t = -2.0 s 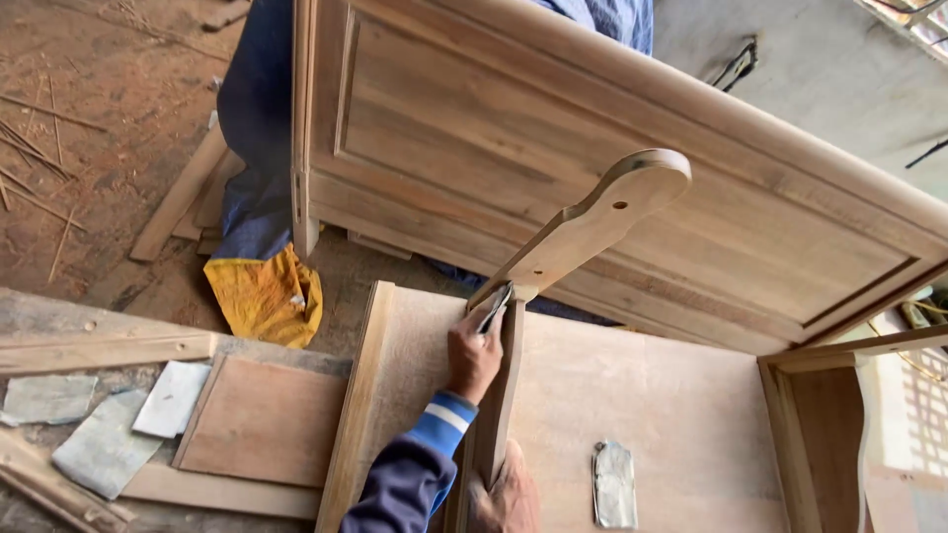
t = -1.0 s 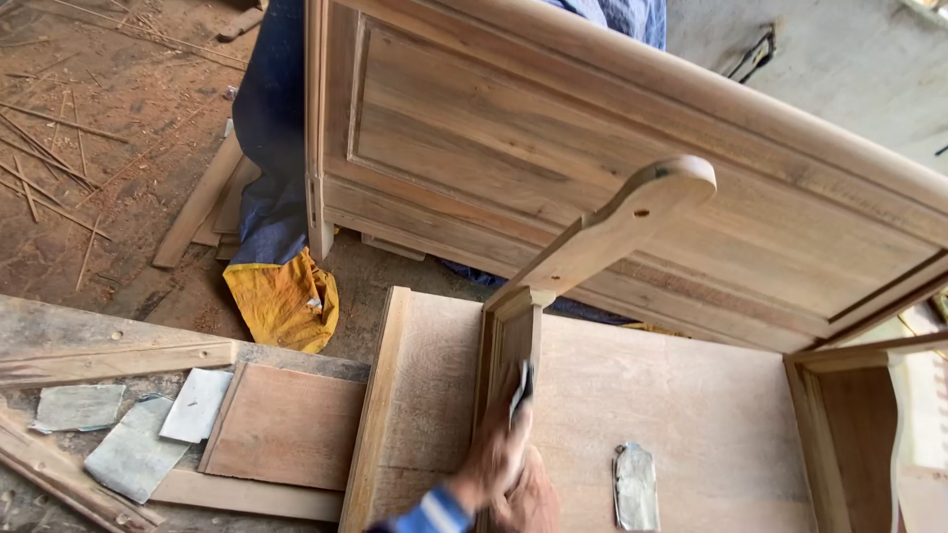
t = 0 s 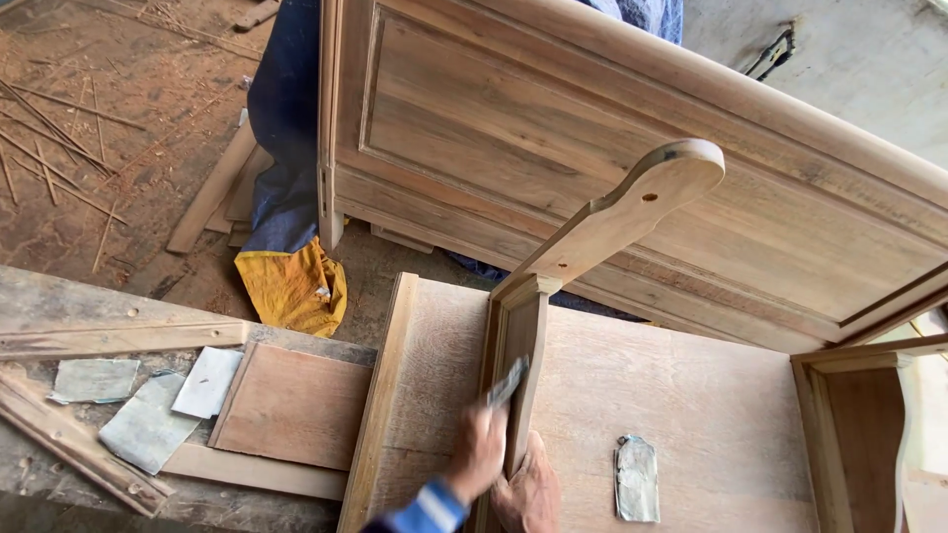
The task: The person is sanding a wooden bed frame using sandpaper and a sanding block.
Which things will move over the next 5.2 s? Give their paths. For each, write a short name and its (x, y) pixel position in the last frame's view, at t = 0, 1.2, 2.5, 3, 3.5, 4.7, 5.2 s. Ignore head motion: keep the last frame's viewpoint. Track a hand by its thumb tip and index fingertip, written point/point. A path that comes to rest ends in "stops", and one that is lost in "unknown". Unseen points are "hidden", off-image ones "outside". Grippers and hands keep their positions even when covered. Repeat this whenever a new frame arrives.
folded grey sandpaper: (507, 383) (516, 302) (501, 273) (531, 261) (505, 300) (493, 366) (491, 369)
left hand: (499, 407)/(507, 402) (501, 331)/(511, 295) (508, 285)/(510, 264) (536, 275)/(531, 240) (505, 339)/(501, 315) (489, 379)/(494, 351) (485, 390)/(496, 358)

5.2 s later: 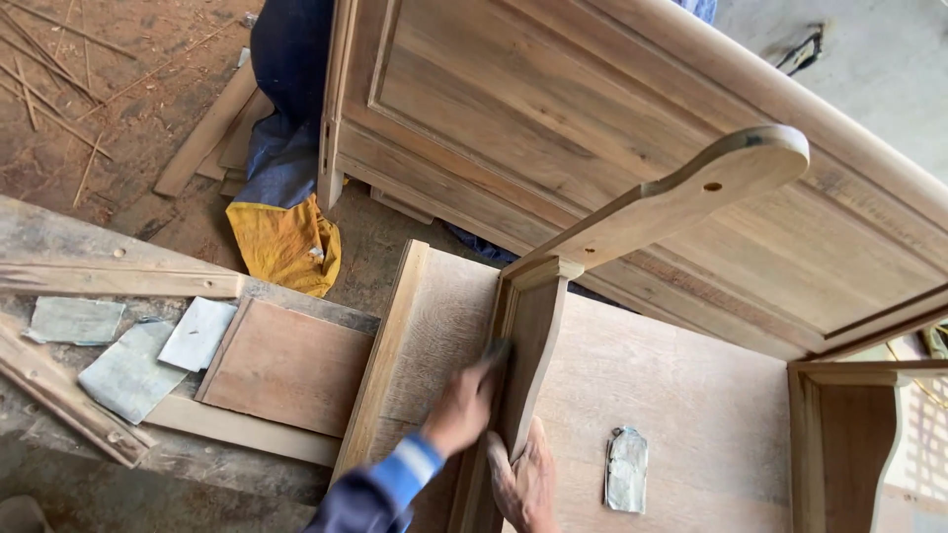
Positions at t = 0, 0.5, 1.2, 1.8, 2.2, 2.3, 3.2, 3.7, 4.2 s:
folded grey sandpaper: (495, 357) (506, 302) (502, 317) (507, 291) (429, 411) (439, 422) (458, 336) (452, 356) (447, 376)
left hand: (486, 377)/(500, 346) (488, 334)/(505, 312) (492, 349)/(505, 325) (495, 316)/(500, 308) (435, 445)/(435, 411) (430, 448)/(437, 406) (443, 348)/(476, 331) (438, 367)/(474, 342) (427, 387)/(468, 366)

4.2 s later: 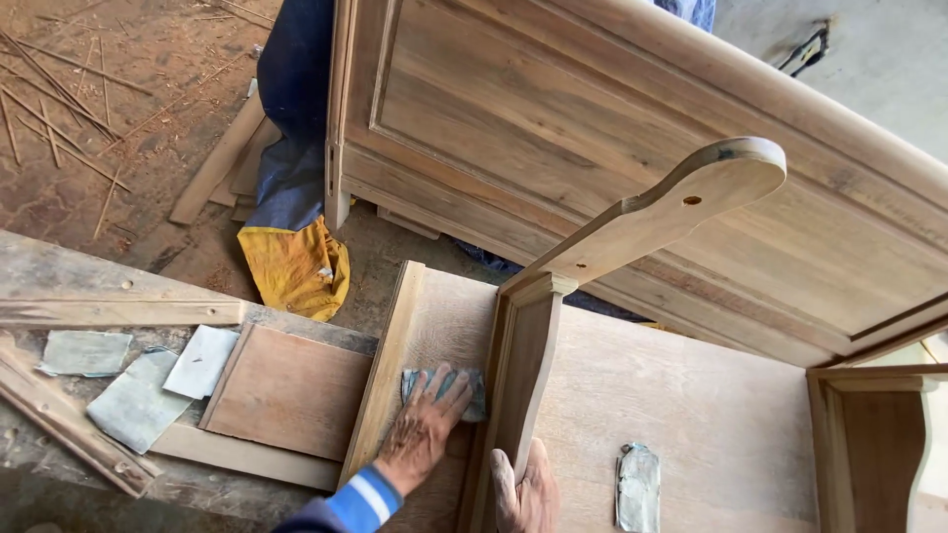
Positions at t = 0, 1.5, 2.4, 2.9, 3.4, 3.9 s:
folded grey sandpaper: (447, 394) (460, 318) (465, 339) (486, 412) (501, 334) (507, 311)
left hand: (427, 406)/(469, 383) (442, 331)/(482, 310) (450, 365)/(484, 340) (481, 437)/(485, 419) (494, 362)/(502, 351) (503, 333)/(508, 333)

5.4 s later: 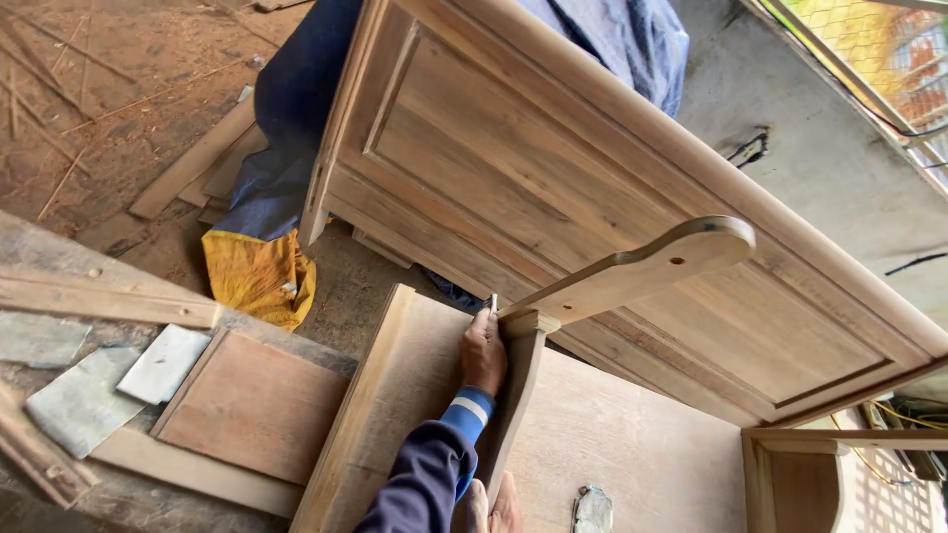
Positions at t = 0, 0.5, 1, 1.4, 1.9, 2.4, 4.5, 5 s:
folded grey sandpaper: (492, 305) (543, 263) (528, 289) (479, 333) (449, 488) (447, 493) (476, 408) (451, 512)
left hand: (483, 316)/(494, 324) (536, 288)/(542, 273) (517, 307)/(525, 294) (479, 348)/(489, 335) (453, 496)/(465, 473) (459, 492)/(465, 487) (465, 425)/(470, 401) (451, 514)/(456, 515)

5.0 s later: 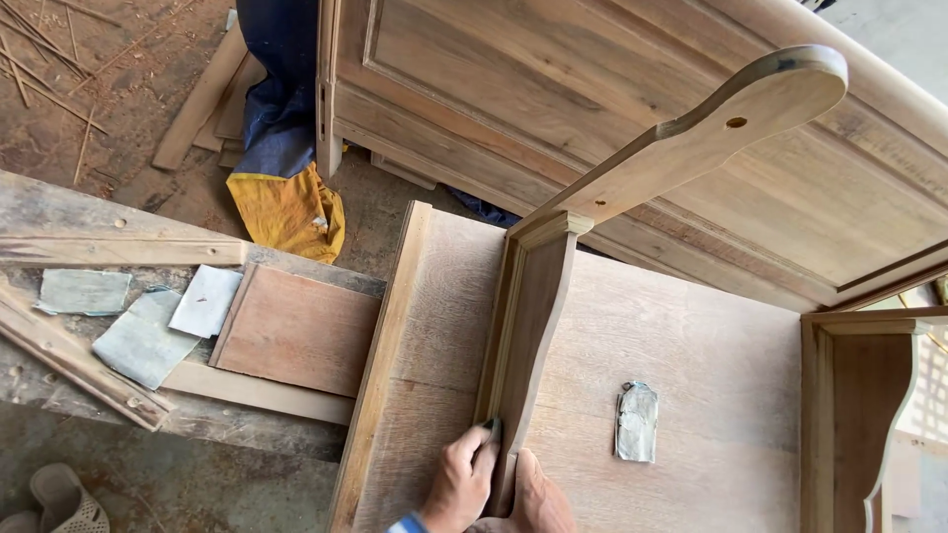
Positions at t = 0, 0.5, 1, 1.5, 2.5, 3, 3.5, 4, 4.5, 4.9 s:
folded grey sandpaper: (490, 431) (484, 460) (492, 454) (509, 317) (496, 421) (487, 449) (485, 451) (487, 379) (492, 346) (501, 321)
left hand: (490, 433)/(495, 433) (484, 434)/(488, 441) (494, 453)/(485, 458) (502, 343)/(506, 333) (494, 419)/(497, 418) (485, 455)/(484, 463) (481, 459)/(484, 464) (485, 386)/(482, 385) (489, 360)/(496, 355) (490, 349)/(496, 339)
right hand: (479, 523)/(511, 439) (518, 439)/(528, 462) (513, 441)/(520, 459) (516, 442)/(509, 451) (513, 453)/(509, 445) (517, 438)/(504, 446) (516, 444)/(519, 460) (520, 448)/(513, 444) (520, 453)/(509, 438) (520, 452)/(513, 453)

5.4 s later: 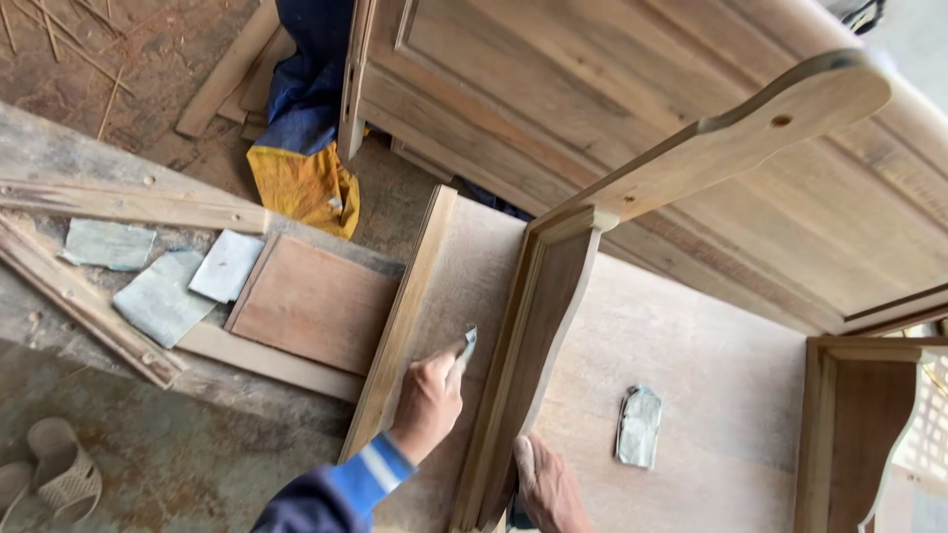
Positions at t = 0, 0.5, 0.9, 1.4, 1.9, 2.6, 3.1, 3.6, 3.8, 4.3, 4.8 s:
folded grey sandpaper: (465, 349) (527, 231) (495, 391) (470, 460) (457, 506) (503, 354) (487, 441) (528, 238) (489, 389) (492, 387) (448, 493)
dark teal sanding pad: (518, 512) (521, 513) (524, 513) (527, 514) (532, 513) hidden hidden (516, 510) (518, 516) (526, 515) (618, 440)
left hand: (472, 394)/(470, 395) (516, 256)/(520, 245) (487, 385)/(494, 373) (472, 461)/(474, 466) (473, 479)/(463, 485) (499, 364)/(504, 361) (484, 447)/(485, 445) (523, 259)/(525, 257) (489, 403)/(488, 394) (487, 405)/(489, 407) (439, 499)/(442, 491)
right hand: (524, 439)/(515, 443) (518, 463)/(512, 449) (527, 442)/(519, 433) (526, 438)/(519, 439) (532, 437)/(525, 439) (528, 436)/(522, 436) (528, 449)/(519, 432) (523, 443)/(520, 435) (521, 441)/(518, 448) (527, 442)/(525, 447) (618, 419)/(610, 410)

